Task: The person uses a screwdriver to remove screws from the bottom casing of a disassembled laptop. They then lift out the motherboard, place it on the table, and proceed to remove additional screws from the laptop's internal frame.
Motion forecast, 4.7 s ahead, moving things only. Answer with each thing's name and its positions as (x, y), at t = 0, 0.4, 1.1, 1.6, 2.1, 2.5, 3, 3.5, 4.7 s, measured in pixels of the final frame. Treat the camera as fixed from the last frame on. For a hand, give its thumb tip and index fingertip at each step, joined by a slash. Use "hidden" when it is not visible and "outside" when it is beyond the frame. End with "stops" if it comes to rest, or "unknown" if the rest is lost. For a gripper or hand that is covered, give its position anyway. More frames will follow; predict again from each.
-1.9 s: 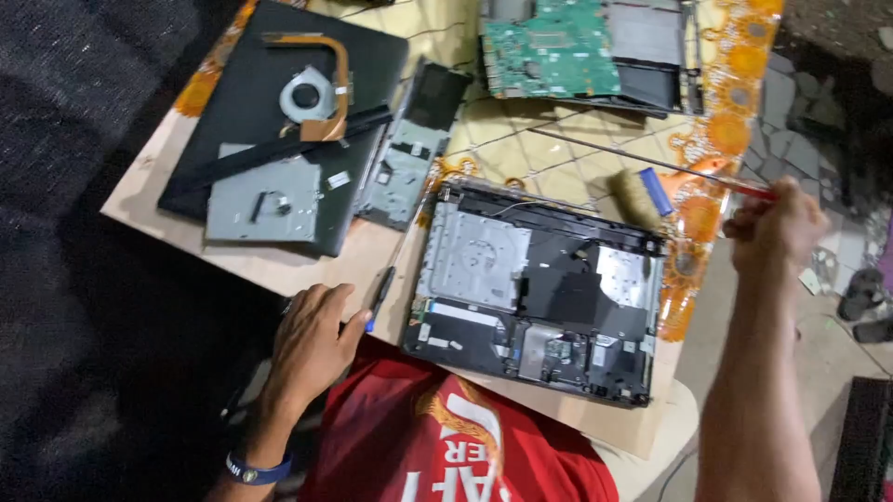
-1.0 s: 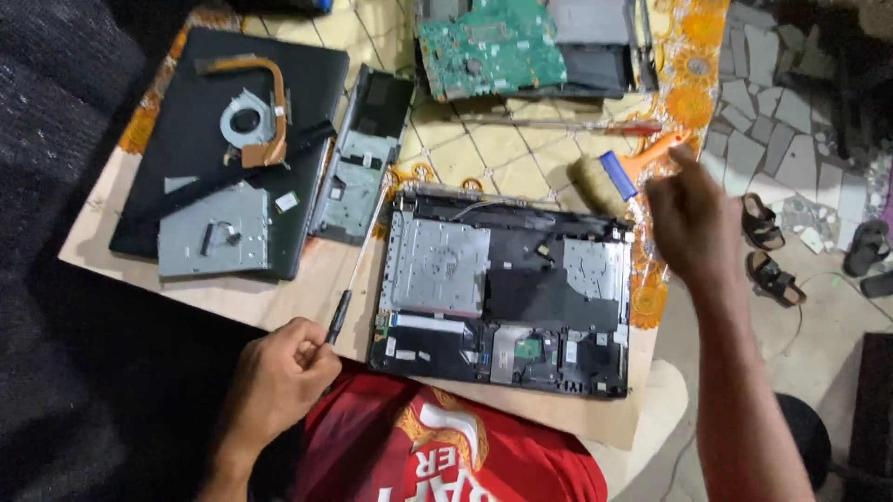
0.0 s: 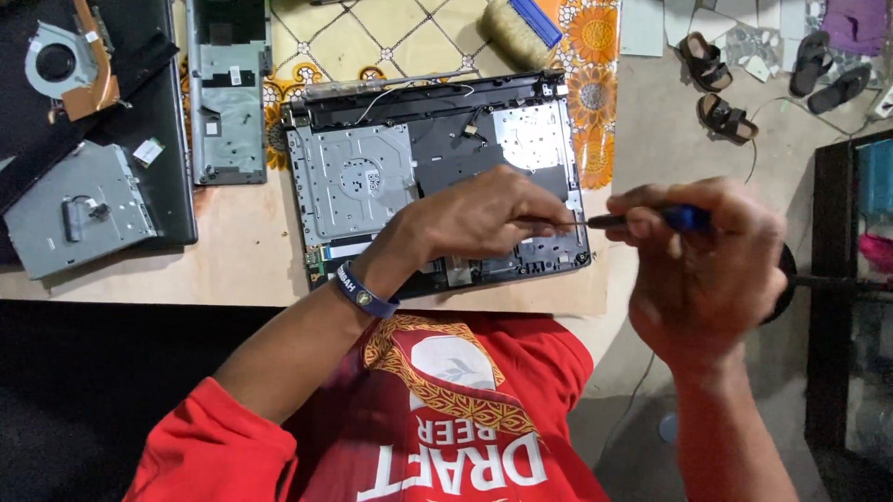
black screwdriver with blue cap: (621, 220) (595, 219) (559, 218) (562, 200) (558, 216) (578, 203) (558, 210) (564, 200) (599, 187)
left hand: (538, 226)/(564, 237) (534, 226)/(531, 240) (527, 222)/(506, 231) (529, 214)/(511, 226) (531, 222)/(516, 221) (498, 227)/(516, 230) (538, 236)/(517, 229) (538, 217)/(520, 225) (562, 220)/(574, 204)
right hand: (642, 204)/(645, 207) (614, 210)/(634, 203) (575, 196)/(583, 177) (579, 231)/(623, 157) (567, 198)/(624, 213) (547, 209)/(566, 150) (577, 196)/(579, 192) (540, 211)/(642, 207) (536, 179)/(650, 229)

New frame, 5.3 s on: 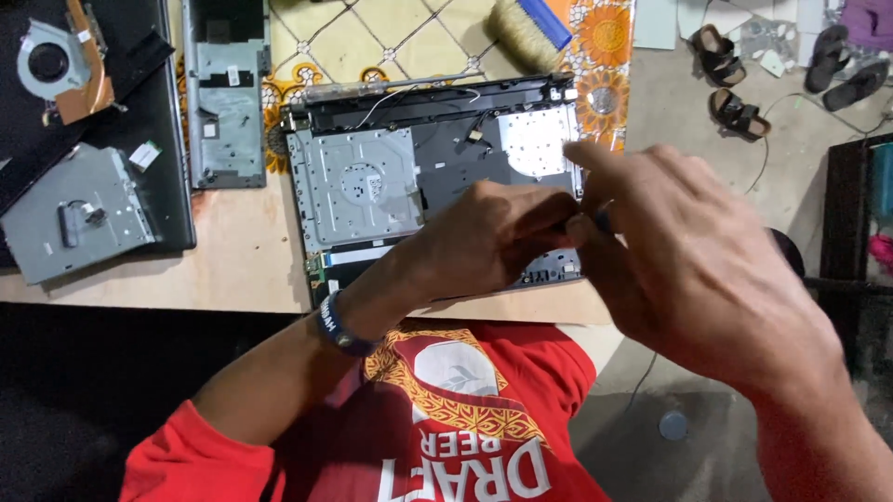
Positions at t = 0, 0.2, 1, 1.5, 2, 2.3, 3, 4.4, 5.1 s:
black screwdriver with blue cap: (597, 219) (577, 217) (551, 271) (480, 304) (471, 302) (464, 298) hidden hidden (699, 332)
wide flat ribbon cable with label: (443, 273) (443, 273) (443, 273) (443, 273) (443, 273) (443, 273) (443, 273) (458, 247) (447, 216)
left hand: (568, 239)/(564, 239) (571, 241)/(550, 232) (546, 309)/(532, 283) (465, 316)/(485, 304) (452, 313)/(473, 300) (448, 311)/(471, 295) (470, 320)/(466, 302) (461, 283)/(462, 274) (436, 192)/(439, 182)
right hand: (585, 232)/(573, 156) (540, 242)/(654, 243) (559, 275)/(567, 238) (471, 314)/(477, 295) (462, 311)/(463, 291) (449, 308)/(456, 288) (436, 370)/(390, 306) unknown

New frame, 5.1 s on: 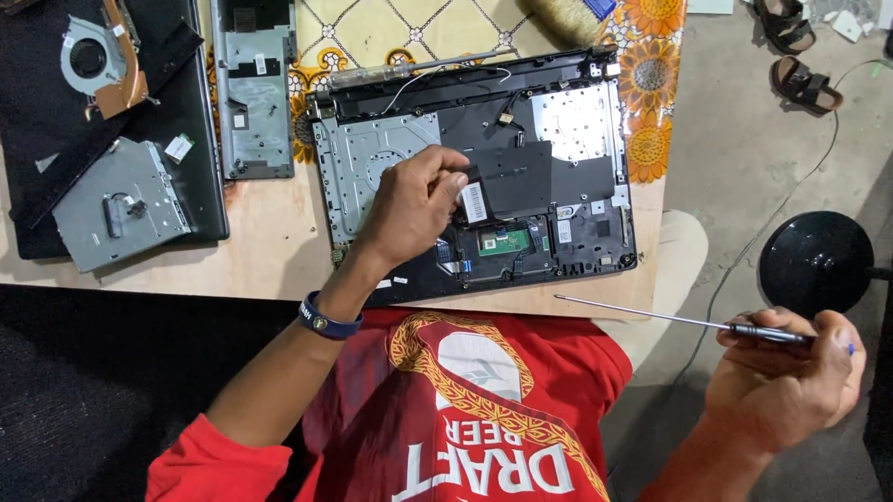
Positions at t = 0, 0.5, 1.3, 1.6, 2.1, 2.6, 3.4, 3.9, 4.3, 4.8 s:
black screwdriver with blue cap: (754, 332) (811, 359) (652, 295) (650, 293) (644, 292) (644, 305) (643, 308) (693, 355) (768, 361) (531, 265)
right hand: (836, 337)/(827, 319) (889, 352)/(849, 346) (532, 278)/(527, 266) (537, 276)/(532, 267) (527, 279)/(527, 265) (503, 298)/(517, 233) (515, 297)/(516, 236) (570, 302)/(575, 268) (764, 357)/(764, 296) (541, 265)/(591, 278)

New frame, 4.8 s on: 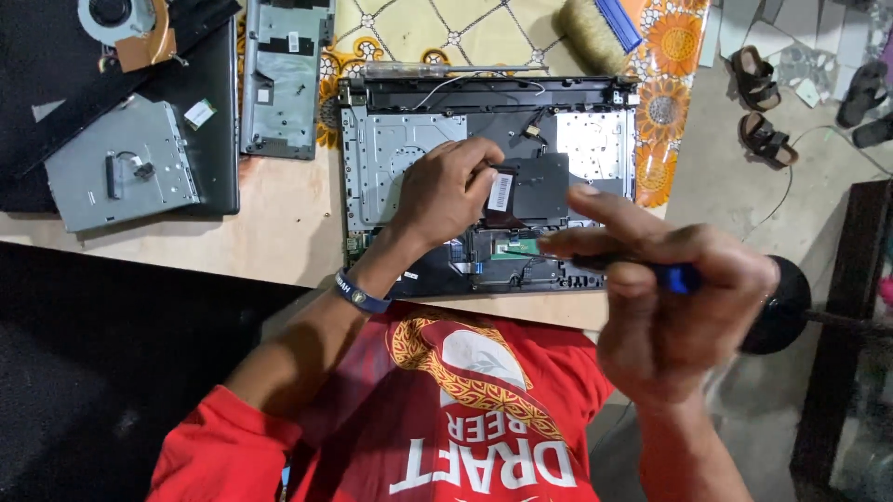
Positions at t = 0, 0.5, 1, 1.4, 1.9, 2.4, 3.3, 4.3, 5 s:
black screwdriver with blue cap: (600, 262) (531, 240) (524, 283) (538, 283) (499, 245) (514, 229) hidden (520, 242) (528, 234)
left hand: (489, 169)/(498, 163) (491, 170)/(495, 168) (489, 171)/(494, 171) (486, 170)/(496, 170) (487, 178)/(495, 178) (506, 254)/(536, 229) (516, 248)/(534, 231) (542, 267)/(523, 242) (526, 251)/(526, 237)
right hand: (622, 261)/(650, 280) (543, 240)/(573, 254) (512, 293)/(542, 308) (540, 296)/(559, 302) (527, 246)/(542, 256) (545, 247)/(511, 206) (540, 257)/(509, 215) (530, 252)/(517, 198) (544, 247)/(532, 201)

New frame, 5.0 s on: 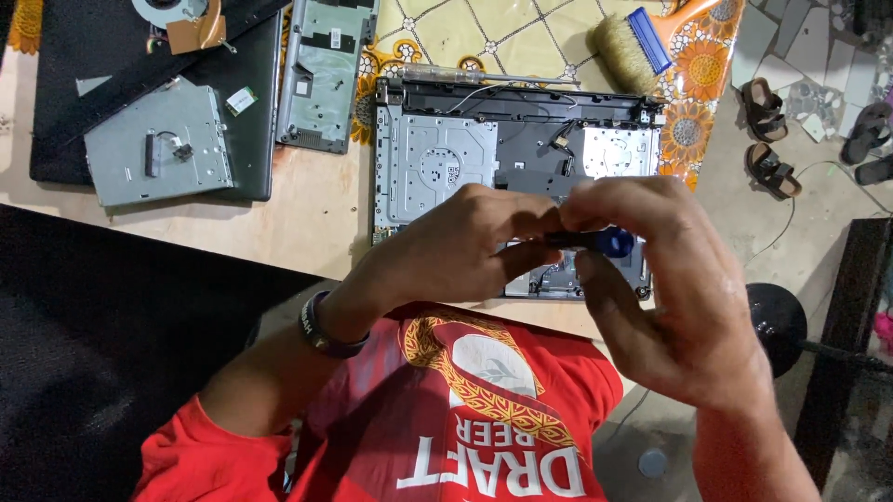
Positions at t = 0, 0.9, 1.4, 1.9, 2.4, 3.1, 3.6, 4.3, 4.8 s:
black screwdriver with blue cap: (569, 240) (882, 268) (630, 314) (607, 314) (606, 314) (626, 308) (769, 336) (757, 374) (636, 329)
black rectangular cover plate: (541, 184) (552, 206) (539, 264) (537, 262) (533, 263) (543, 263) (517, 183) stops
left hand: (563, 257)/(562, 243) (519, 214)/(502, 209) (486, 261)/(504, 262) (512, 290)/(509, 271) (511, 301)/(519, 274) (524, 275)/(530, 248) (347, 91)/(360, 92) outside (582, 262)/(582, 265)
right hand: (589, 252)/(582, 207) (852, 269)/(845, 261) (603, 303)/(596, 264) (578, 311)/(573, 265) (579, 306)/(574, 266) (604, 301)/(615, 278) (736, 317)/(735, 291) (725, 332)/(728, 328) (610, 309)/(612, 297)

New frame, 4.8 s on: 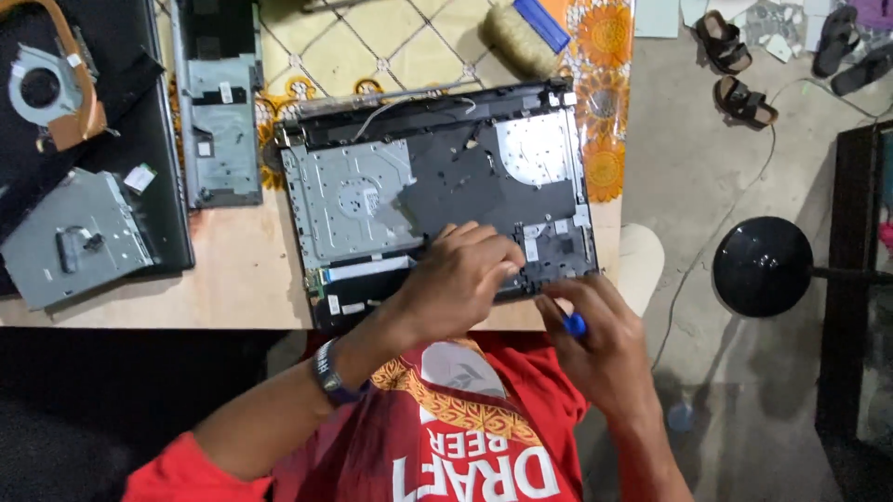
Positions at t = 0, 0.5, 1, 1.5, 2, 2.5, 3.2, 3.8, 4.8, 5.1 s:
black screwdriver with blue cap: (573, 323) (582, 309) (612, 311) (740, 344) (776, 375) (803, 399) (686, 345) (664, 344) (581, 315) (581, 305)
left hand: (511, 264)/(512, 267) (517, 281)/(512, 287) (515, 282)/(506, 283) (503, 267)/(509, 279) (501, 262)/(509, 277) (505, 268)/(506, 275) (500, 263)/(504, 276) (504, 263)/(505, 276) (572, 343)/(582, 303) (572, 322)/(579, 305)
right hand: (546, 307)/(546, 295) (569, 302)/(571, 294) (595, 305)/(599, 297) (704, 312)/(699, 298) (738, 323)/(732, 315) (848, 444)/(818, 379) (700, 363)/(694, 344) (677, 365)/(672, 348) (535, 323)/(589, 312) (575, 345)/(594, 283)

